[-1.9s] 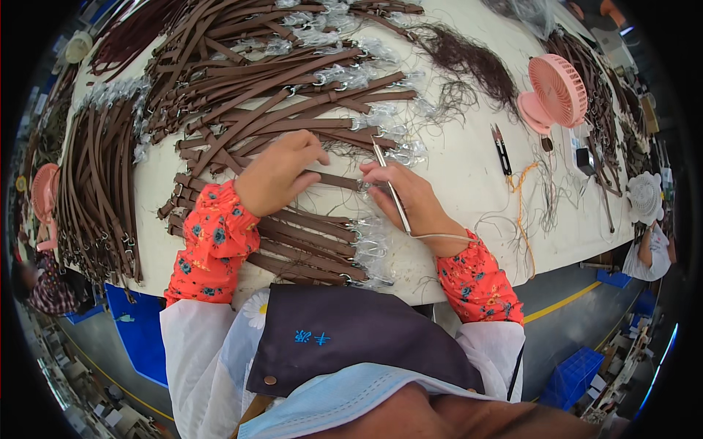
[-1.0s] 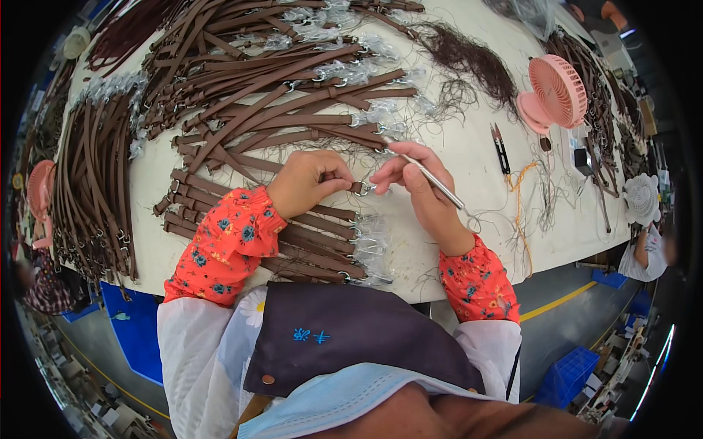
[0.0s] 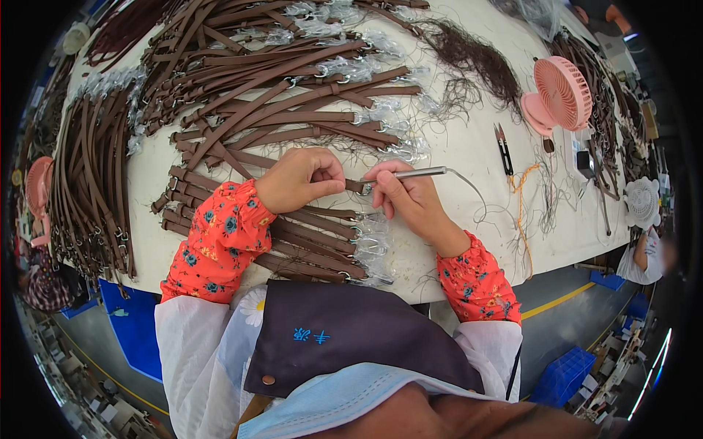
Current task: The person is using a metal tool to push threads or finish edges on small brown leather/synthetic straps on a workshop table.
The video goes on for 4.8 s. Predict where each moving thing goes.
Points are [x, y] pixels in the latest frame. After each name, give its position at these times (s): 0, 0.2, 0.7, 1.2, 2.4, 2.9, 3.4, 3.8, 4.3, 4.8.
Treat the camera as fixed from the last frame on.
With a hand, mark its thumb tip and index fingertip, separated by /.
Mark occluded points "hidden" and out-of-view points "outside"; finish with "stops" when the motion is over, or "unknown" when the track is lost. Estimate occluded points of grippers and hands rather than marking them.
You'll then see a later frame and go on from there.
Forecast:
corded metal pen tool: [406, 175] [407, 175] [407, 176] [402, 177] [425, 169] [425, 166] [407, 176] [402, 177] [401, 178] hidden
left hand: [339, 187]/[335, 185] [340, 191]/[336, 186] [341, 195]/[338, 184] [339, 190]/[336, 185] [345, 196]/[341, 178] [354, 189]/[355, 185] [342, 178]/[341, 176] [343, 183]/[342, 179] stops
right hand: [382, 173]/[368, 180] [383, 173]/[369, 180] [382, 175]/[369, 184] [380, 177]/[366, 186] [403, 164]/[383, 162] [410, 159]/[387, 157] [386, 174]/[370, 183] stops

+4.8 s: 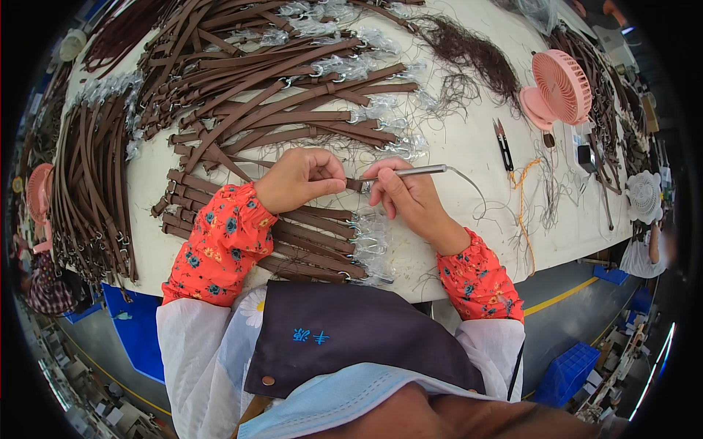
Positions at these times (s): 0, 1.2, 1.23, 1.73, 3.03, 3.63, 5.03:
brown strap with metal clasp: [302, 116] [295, 117] [295, 118] [271, 156] [277, 151] stops
left hand: [342, 187]/[339, 184] [301, 132]/[307, 108] [301, 132]/[306, 109] [321, 166]/[328, 154] [345, 177]/[346, 172] [348, 176]/[345, 171] [345, 210]/[342, 200]

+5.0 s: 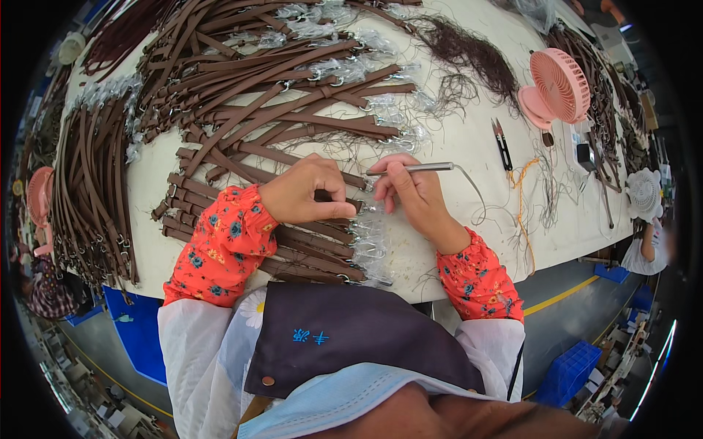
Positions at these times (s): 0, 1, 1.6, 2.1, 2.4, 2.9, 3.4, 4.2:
left hand: [344, 211]/[342, 201] [340, 182]/[340, 169] [344, 180]/[345, 174] [349, 179]/[351, 175] [342, 171]/[339, 166] [342, 177]/[340, 171] [339, 194]/[336, 185] [340, 177]/[342, 171]
right hand: [394, 162]/[375, 173] [392, 172]/[377, 160] [401, 160]/[381, 157] [404, 157]/[382, 158] [393, 162]/[373, 171] stops

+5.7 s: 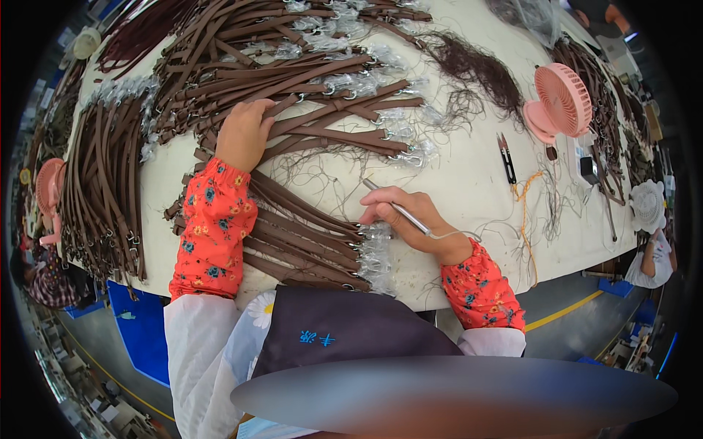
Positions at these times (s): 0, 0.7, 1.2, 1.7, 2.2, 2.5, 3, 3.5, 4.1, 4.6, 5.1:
corded metal pen tool: [398, 207] [415, 189] [405, 189] [402, 188] [401, 187] [403, 188] [422, 183] [430, 173] [428, 175] [429, 173] [418, 178]
brown strap with metal clasp: [233, 140] [287, 175] [293, 158] [283, 173] [282, 174] [283, 175] stops
left hand: [269, 119]/[270, 102] [338, 188]/[350, 177] [283, 131]/[274, 133] [354, 179]/[354, 168] [347, 192]/[350, 184] [335, 182]/[354, 167] [358, 201]/[375, 190] [356, 193]/[360, 187] [351, 197]/[363, 188] [359, 203]/[367, 198] [356, 190]/[355, 186]
right hand: [380, 209]/[366, 202] [389, 186]/[391, 176] [380, 192]/[383, 178] [378, 195]/[381, 181] [377, 195]/[379, 182] [381, 190]/[380, 179] [401, 175]/[397, 155] [414, 168]/[397, 159] [412, 169]/[391, 179] [416, 165]/[394, 170] [399, 175]/[384, 194]

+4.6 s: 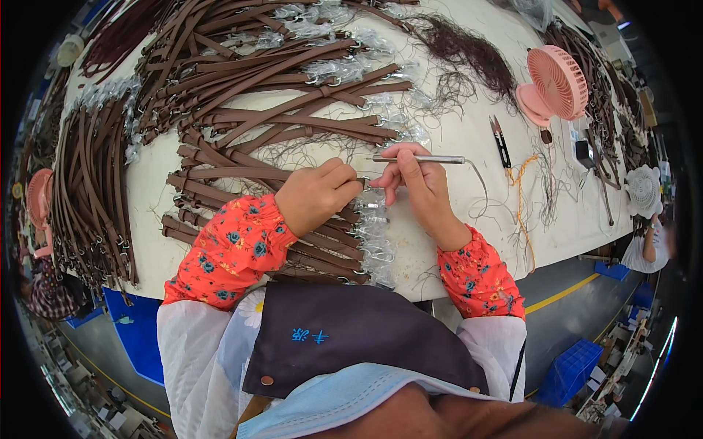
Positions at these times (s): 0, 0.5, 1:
corded metal pen tool: [420, 159] [408, 165] [404, 167]
left hand: [348, 192]/[356, 187] [345, 179]/[344, 175] [344, 180]/[343, 175]
right hand: [406, 151]/[383, 157] [389, 162]/[374, 183] [385, 166]/[372, 187]

